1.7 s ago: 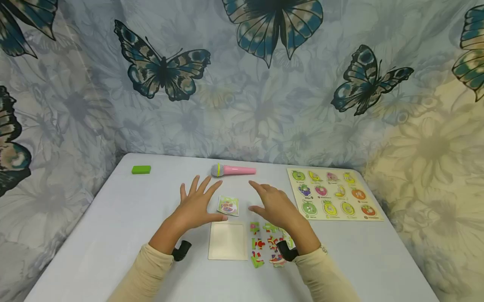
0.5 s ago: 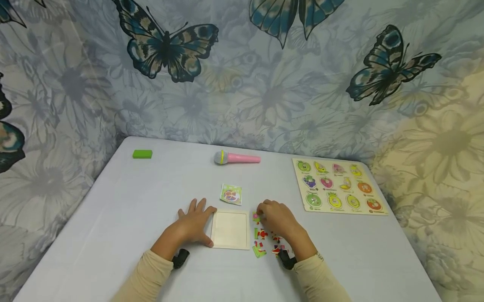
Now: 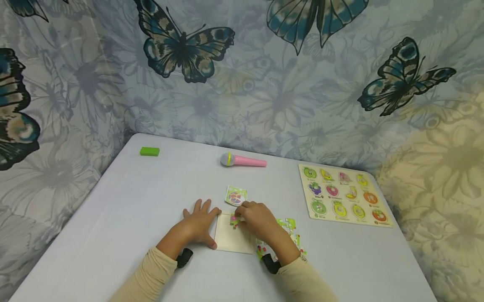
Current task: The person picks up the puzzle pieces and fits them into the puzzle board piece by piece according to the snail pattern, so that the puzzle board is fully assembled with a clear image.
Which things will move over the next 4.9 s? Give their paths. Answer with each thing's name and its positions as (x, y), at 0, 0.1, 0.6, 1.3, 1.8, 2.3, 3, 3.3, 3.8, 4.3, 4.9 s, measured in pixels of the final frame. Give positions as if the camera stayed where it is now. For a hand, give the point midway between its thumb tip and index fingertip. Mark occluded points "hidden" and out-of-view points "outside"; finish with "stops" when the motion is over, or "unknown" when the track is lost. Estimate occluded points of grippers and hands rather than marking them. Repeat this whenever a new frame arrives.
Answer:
green edge puzzle piece: hidden hidden hidden hidden (278, 223) (279, 223) (240, 220) stops
right hand: (245, 221) (240, 221) (234, 221) (252, 219) (284, 224) (286, 225) (250, 222) (243, 224) (243, 224) (273, 221) (300, 225)

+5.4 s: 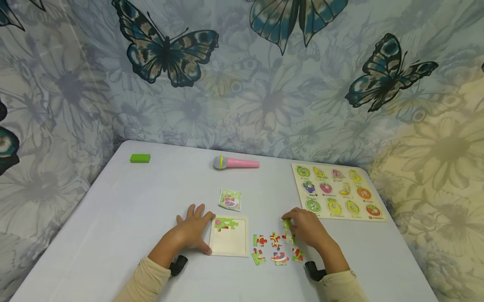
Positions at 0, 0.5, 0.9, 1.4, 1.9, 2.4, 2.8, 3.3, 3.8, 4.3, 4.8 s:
green corner puzzle piece with white flowers: (287, 224) (258, 222) (242, 226) stops
green-edged puzzle piece with red shell patch: (260, 241) (260, 241) (260, 241) (260, 241) (260, 241) (260, 241) (259, 240) (252, 235) (220, 234) stops
right hand: (293, 224) (266, 223) (249, 228) (247, 228) (248, 227) (258, 234) (265, 242) (258, 237) (227, 236) stops

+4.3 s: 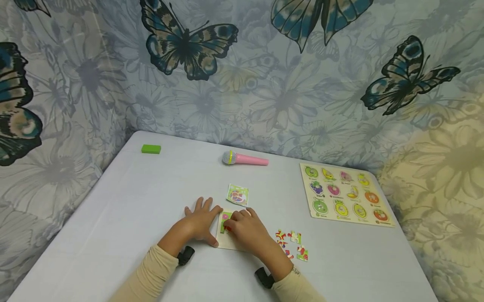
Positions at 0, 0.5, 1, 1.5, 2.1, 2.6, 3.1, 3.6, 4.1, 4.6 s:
red and yellow patterned puzzle piece: (281, 237) (281, 237) (281, 237) (282, 238) (276, 235) (242, 231) (237, 229) stops
right hand: (234, 229) (237, 232) (281, 233) (292, 240) (286, 237) (252, 233) (246, 232) (258, 231) (296, 236) (304, 241)

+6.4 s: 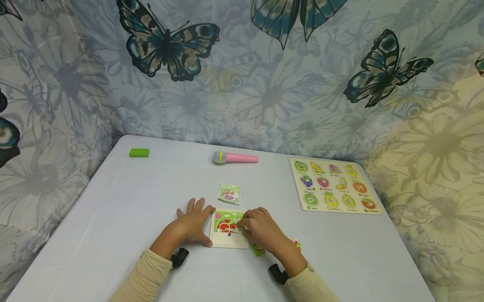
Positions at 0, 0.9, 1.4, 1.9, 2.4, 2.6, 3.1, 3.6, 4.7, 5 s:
green corner puzzle piece with red tips: (258, 250) (259, 250) (257, 251) (221, 239) stops
red and purple striped puzzle piece: (280, 249) (280, 249) (280, 249) (280, 249) (280, 249) (280, 249) (279, 250) (278, 251) (230, 239) (229, 240)
right hand: (246, 231) (267, 253) (266, 253) (231, 242) (227, 240) (227, 242) (262, 248) (288, 253) (237, 240) (238, 242)

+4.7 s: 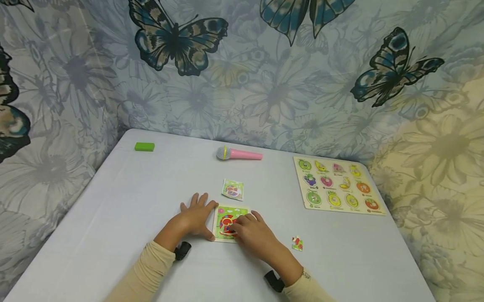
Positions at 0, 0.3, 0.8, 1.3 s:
right hand: (239, 235) (240, 237) (280, 237) (303, 246)

